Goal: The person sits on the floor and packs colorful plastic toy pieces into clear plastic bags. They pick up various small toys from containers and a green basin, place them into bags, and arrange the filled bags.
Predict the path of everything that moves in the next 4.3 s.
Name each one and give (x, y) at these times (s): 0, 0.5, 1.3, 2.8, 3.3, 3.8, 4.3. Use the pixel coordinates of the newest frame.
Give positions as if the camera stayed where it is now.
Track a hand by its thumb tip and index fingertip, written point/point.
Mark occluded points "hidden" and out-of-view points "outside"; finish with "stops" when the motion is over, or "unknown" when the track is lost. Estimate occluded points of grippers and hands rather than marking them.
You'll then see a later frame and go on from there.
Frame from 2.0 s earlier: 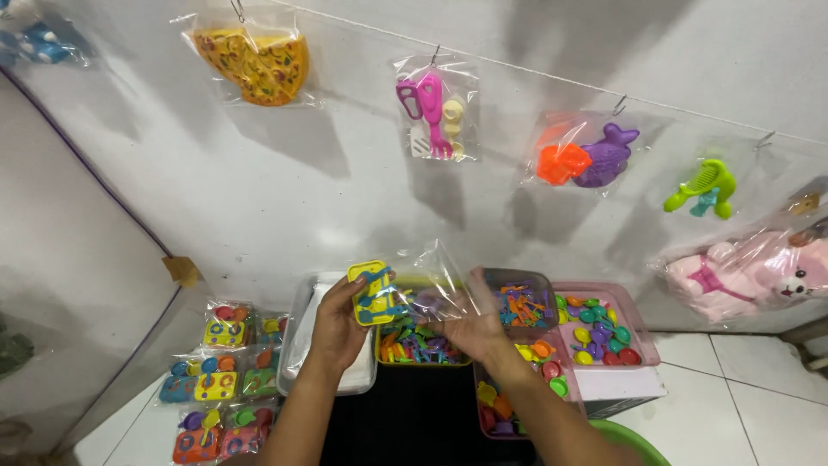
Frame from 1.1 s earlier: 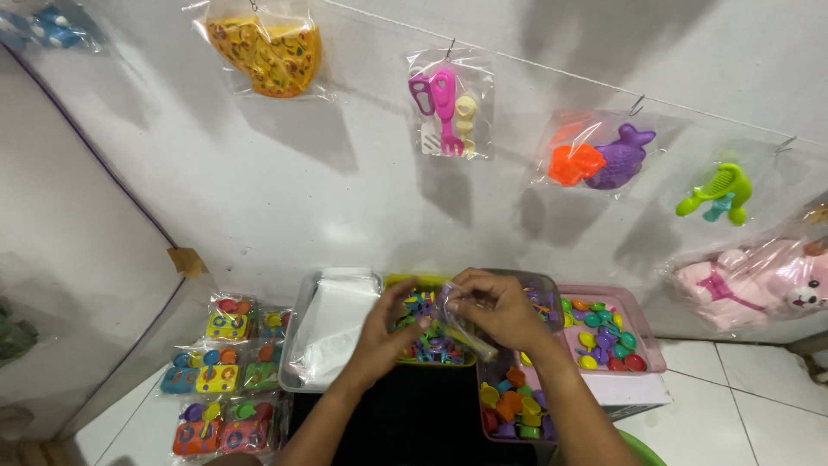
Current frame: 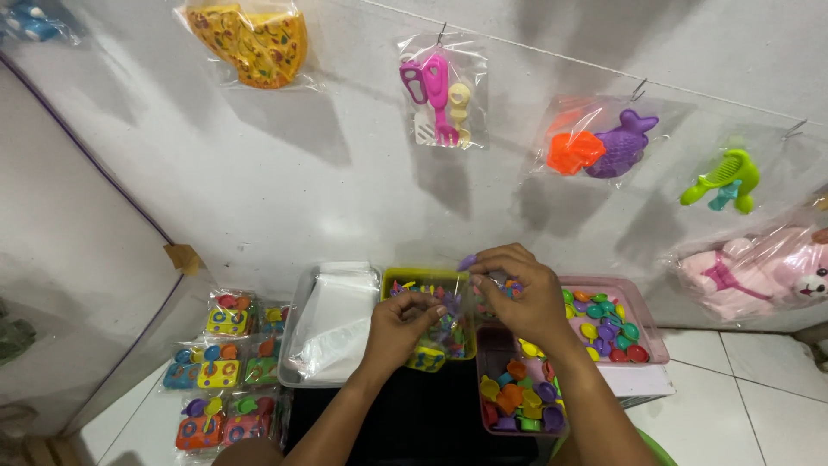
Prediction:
clear plastic bag with yellow toy stove: (437, 324) (441, 323) (465, 323) (444, 306) (434, 306) (440, 301) (449, 285)
small purple toy utensil: (467, 263) (459, 286) (492, 271) (490, 272) (481, 270) (475, 268) (448, 293)
left hand: (442, 312)/(437, 303) (449, 318)/(440, 296) (443, 351)/(448, 334) (406, 314)/(412, 308) (406, 307)/(411, 303) (412, 307)/(414, 297) (423, 289)/(423, 281)
right hand: (475, 277)/(471, 272) (466, 299)/(471, 294) (503, 283)/(508, 260) (522, 268)/(517, 270) (521, 272)/(517, 280) (521, 264)/(518, 262) (529, 253)/(553, 228)

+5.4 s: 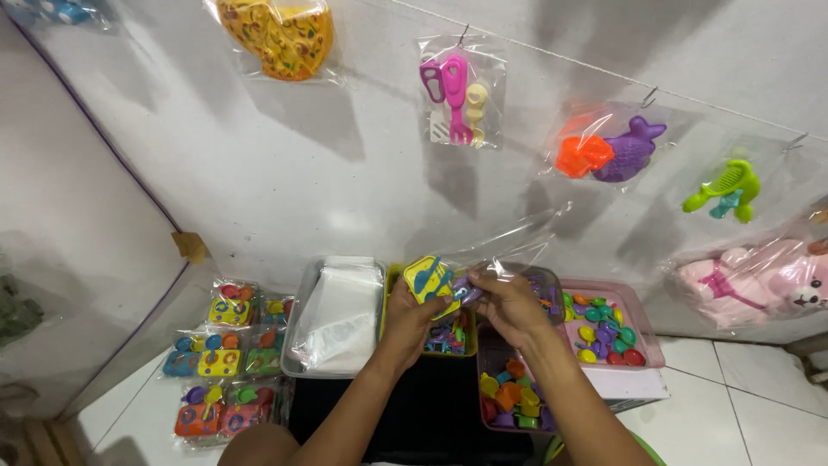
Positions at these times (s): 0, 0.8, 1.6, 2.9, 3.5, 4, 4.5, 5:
clear plastic bag with yellow toy stove: (459, 269) (456, 271) (450, 275) (458, 272) (460, 266) (461, 269) (460, 275) (437, 254)
small purple toy utensil: (463, 287) (462, 287) (454, 291) (458, 292) (452, 288) (444, 290) (440, 295) (404, 287)
left hand: (452, 299)/(432, 273) (450, 308)/(414, 264) (440, 307)/(405, 268) (450, 305)/(438, 290) (441, 302)/(433, 286) (432, 291)/(431, 284) (428, 286)/(431, 286) (390, 267)/(399, 268)
right hand: (471, 274)/(474, 275) (457, 295)/(466, 283) (463, 287)/(468, 281) (465, 284)/(468, 282) (467, 280)/(471, 275) (466, 284)/(471, 276) (452, 306)/(461, 285) (532, 246)/(531, 246)

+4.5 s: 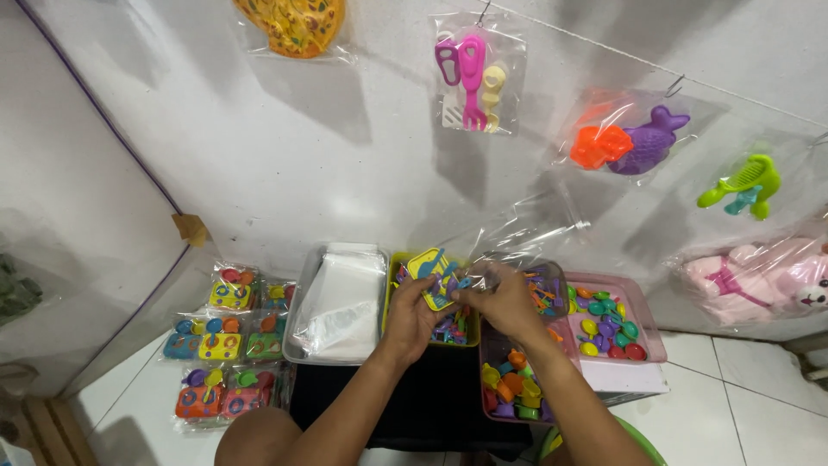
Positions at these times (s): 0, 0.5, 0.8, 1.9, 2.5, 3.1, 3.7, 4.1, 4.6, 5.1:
clear plastic bag with yellow toy stove: (463, 264) (441, 242) (424, 228) (421, 228) (422, 227) (423, 230) (420, 231) (418, 228) (421, 229) (427, 230)
small purple toy utensil: (442, 283) (406, 275) (385, 260) (385, 261) (387, 261) (389, 263) (385, 264) (385, 263) (385, 262) (395, 264)
left hand: (431, 274)/(434, 274) (392, 255)/(401, 255) (362, 240)/(380, 241) (366, 237)/(380, 237) (369, 238)/(382, 239) (372, 241)/(381, 241) (371, 241)/(379, 242) (369, 238)/(380, 239) (368, 241)/(381, 238) (381, 239)/(388, 240)
right hand: (454, 296)/(464, 274) (538, 236)/(536, 236) (486, 253)/(485, 251) (423, 304)/(419, 297) (434, 289)/(432, 288) (407, 303)/(415, 299) (414, 297)/(413, 295) (399, 306)/(397, 302) (427, 298)/(422, 296) (408, 310)/(402, 302)

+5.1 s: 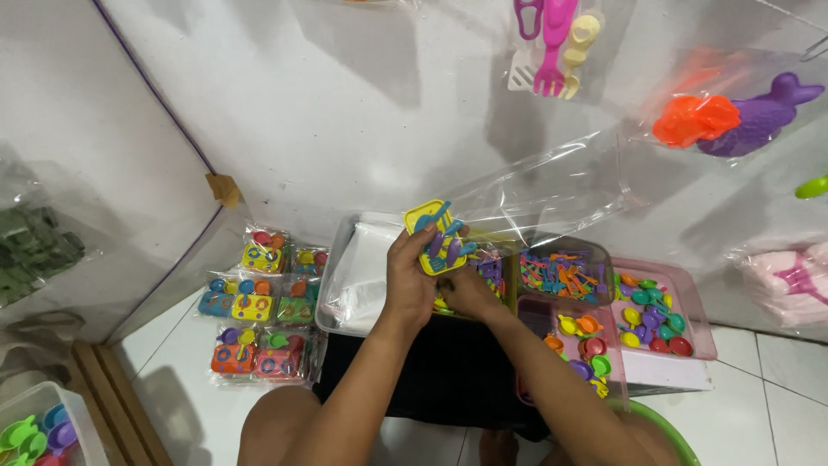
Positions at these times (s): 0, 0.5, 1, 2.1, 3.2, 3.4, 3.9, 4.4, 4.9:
clear plastic bag with yellow toy stove: (485, 214) (479, 219) (485, 231) (500, 264) (511, 291) (511, 297) (514, 299) (516, 294) (514, 290)
small purple toy utensil: (446, 249) (439, 249) (441, 256) (464, 278) hidden hidden hidden hidden hidden
small green toy utensil: hidden hidden (604, 240) (611, 234) (581, 261) (580, 259) (577, 258) (584, 262) (553, 280)
left hand: (433, 220)/(440, 221) (425, 228)/(435, 225) (427, 235)/(437, 232) (459, 258)/(459, 261) (483, 312)/(480, 298) (480, 318)/(480, 305) (481, 322)/(480, 311) (480, 317)/(481, 306) (483, 316)/(484, 302)
right hand: (446, 292)/(439, 283) (498, 268)/(498, 257) (612, 249)/(617, 234) (605, 247)/(612, 235) (593, 263)/(592, 254) (590, 265)/(586, 259) (592, 268)/(583, 257) (615, 269)/(594, 255) (603, 252)/(591, 239)

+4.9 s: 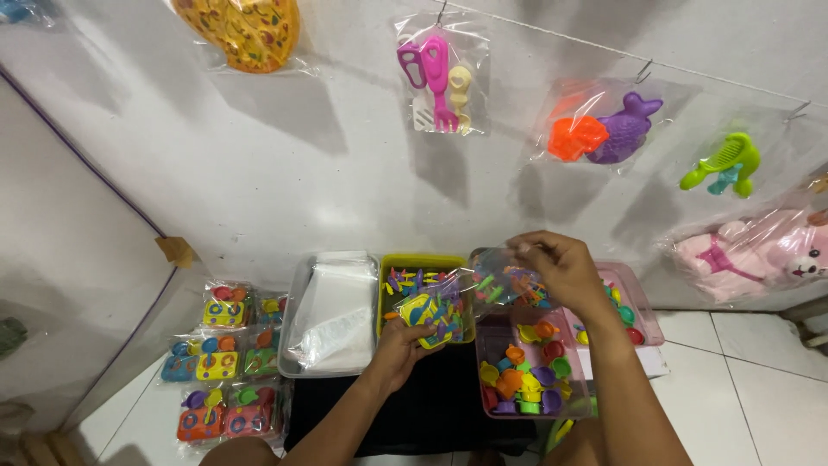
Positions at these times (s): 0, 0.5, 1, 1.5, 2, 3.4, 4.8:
clear plastic bag with yellow toy stove: (455, 300) (441, 290) (444, 276) (443, 277) stops
small green toy utensil: (488, 286) (460, 281) (445, 279) (440, 281) (438, 291) (436, 282) (434, 284)
left hand: (433, 330)/(434, 316) (431, 307)/(427, 298) (423, 294)/(421, 292) (424, 295)/(420, 294) (425, 301)/(416, 293) (431, 299)/(416, 289) (434, 298)/(418, 284)
right hand: (523, 253)/(512, 243) (500, 269)/(513, 242) (450, 280)/(450, 280) (455, 287)/(453, 286) (452, 290)/(453, 283) (449, 286)/(454, 284) (443, 286)/(451, 283)

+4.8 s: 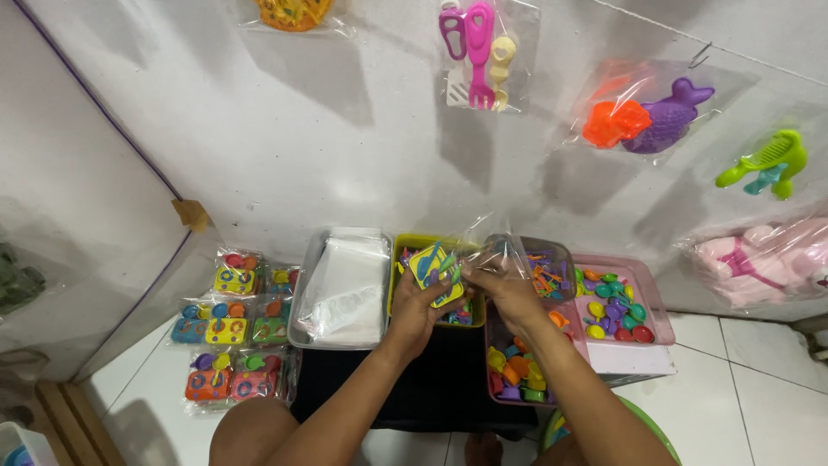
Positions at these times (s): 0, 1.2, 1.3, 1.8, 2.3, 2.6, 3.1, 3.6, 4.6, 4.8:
clear plastic bag with yellow toy stove: (459, 268) (468, 271) (468, 272) (472, 275) (471, 279) (470, 281) (467, 280) (463, 275) (479, 279) (490, 299)
left hand: (451, 282)/(435, 267) (435, 271)/(440, 268) (436, 271)/(442, 267) (438, 269)/(446, 267) (439, 265)/(448, 268) (434, 260)/(450, 263) (453, 269)/(448, 273) (454, 281)/(430, 258) (436, 285)/(451, 279) (453, 291)/(473, 307)
right hand: (460, 271)/(468, 269) (458, 276)/(466, 262) (458, 274)/(465, 264) (465, 274)/(463, 272) (448, 271)/(457, 272) (452, 282)/(459, 275) (452, 272)/(459, 270) (486, 251)/(483, 242) (616, 242)/(576, 190) (523, 272)/(550, 233)

